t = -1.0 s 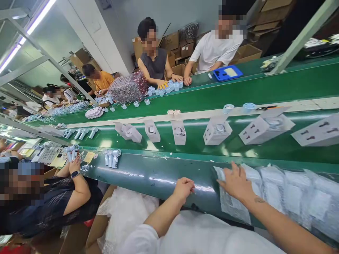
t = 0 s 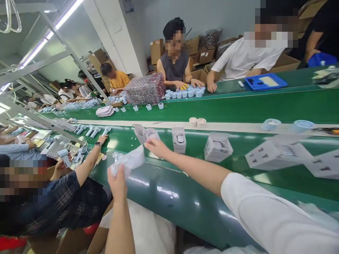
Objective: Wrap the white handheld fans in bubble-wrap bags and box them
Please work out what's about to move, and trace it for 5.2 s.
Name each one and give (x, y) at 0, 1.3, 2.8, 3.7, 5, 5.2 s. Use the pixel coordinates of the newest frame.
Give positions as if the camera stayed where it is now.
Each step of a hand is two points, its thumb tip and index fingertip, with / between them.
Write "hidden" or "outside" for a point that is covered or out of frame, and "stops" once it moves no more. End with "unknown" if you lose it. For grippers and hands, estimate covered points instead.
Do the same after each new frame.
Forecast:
bubble-wrapped white fan: (128, 162) (146, 131) hidden hidden hidden hidden
white handheld fan: (126, 163) (126, 163) (199, 194) outside outside outside
bubble-wrap bag: hidden hidden hidden hidden (156, 243) outside
left hand: (123, 164)/(119, 162) (148, 134)/(147, 133) (241, 246)/(235, 237) (161, 240)/(156, 241) (164, 246)/(158, 238) outside
right hand: (145, 144)/(145, 144) (150, 130)/(151, 130) (207, 209)/(198, 183) outside outside outside

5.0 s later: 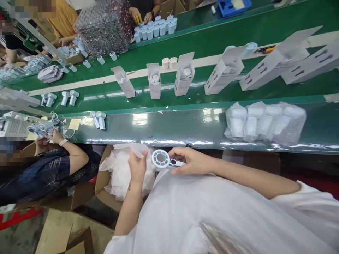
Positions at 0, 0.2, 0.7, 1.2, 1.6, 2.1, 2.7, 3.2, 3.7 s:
white handheld fan: (167, 160) (183, 164) (192, 158) (202, 151) (203, 148) (200, 151) (207, 140) hidden hidden
bubble-wrap bag: (141, 152) (160, 144) (174, 134) (180, 127) (182, 134) (175, 137) (196, 136) (211, 128) (221, 122)
left hand: (147, 152)/(143, 151) (174, 157)/(170, 156) (184, 147)/(183, 147) (180, 141)/(182, 138) (182, 146)/(185, 143) (191, 145)/(196, 137) (222, 153)/(233, 157) (135, 163)/(135, 163) (107, 124)/(101, 125)
right hand: (173, 173)/(167, 160) (187, 172)/(171, 148) (204, 163)/(178, 141) (202, 149)/(189, 141) (201, 143)/(199, 138) (195, 143)/(197, 141) unknown

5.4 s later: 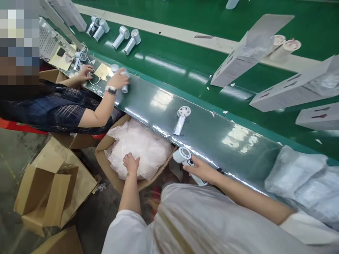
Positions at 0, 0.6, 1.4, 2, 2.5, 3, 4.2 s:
white handheld fan: (189, 164) (167, 180) (218, 188) (250, 200) (287, 198) (280, 158) (281, 163)
bubble-wrap bag: hidden (156, 154) (199, 138) (222, 157) (267, 185) (275, 160) (280, 164)
white handheld fan: (181, 120) (181, 120) (181, 120) (181, 120) (181, 120) (181, 120) (219, 179)
left hand: (138, 156)/(135, 156) (157, 156)/(152, 156) (184, 169)/(189, 166) (232, 178)/(235, 180) outside (157, 151)/(151, 146) (174, 152)/(171, 147)
right hand: (183, 167)/(184, 161) (172, 185)/(166, 173) (205, 178)/(204, 169) (239, 178)/(245, 183) (269, 194)/(248, 176) (266, 156)/(287, 151) (228, 182)/(212, 168)

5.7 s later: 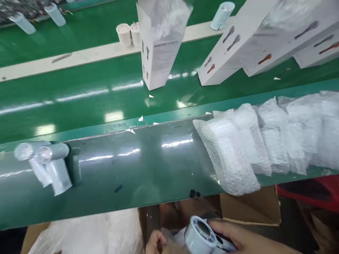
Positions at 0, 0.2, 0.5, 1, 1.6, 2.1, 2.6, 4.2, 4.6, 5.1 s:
white handheld fan: hidden (200, 251) outside outside outside (224, 240) outside (196, 153) stops
bubble-wrap bag: hidden (169, 228) (168, 235) (177, 233) (175, 214) (164, 214) (218, 238) (196, 153) stops
white handheld fan: (56, 168) (56, 168) (56, 168) (56, 168) (56, 168) (56, 168) (56, 168) (65, 167) hidden hidden

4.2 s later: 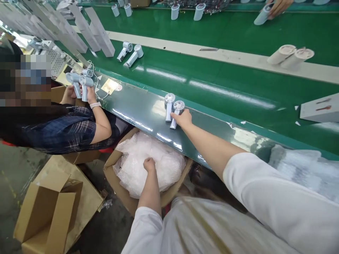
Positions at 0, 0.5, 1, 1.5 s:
white handheld fan: (176, 114) (221, 209) (285, 238) (320, 244)
bubble-wrap bag: hidden (182, 182) (228, 182) (268, 186)
right hand: (171, 114)/(180, 111) (224, 203)/(204, 181) (269, 223)/(243, 202) (291, 216)/(286, 213)

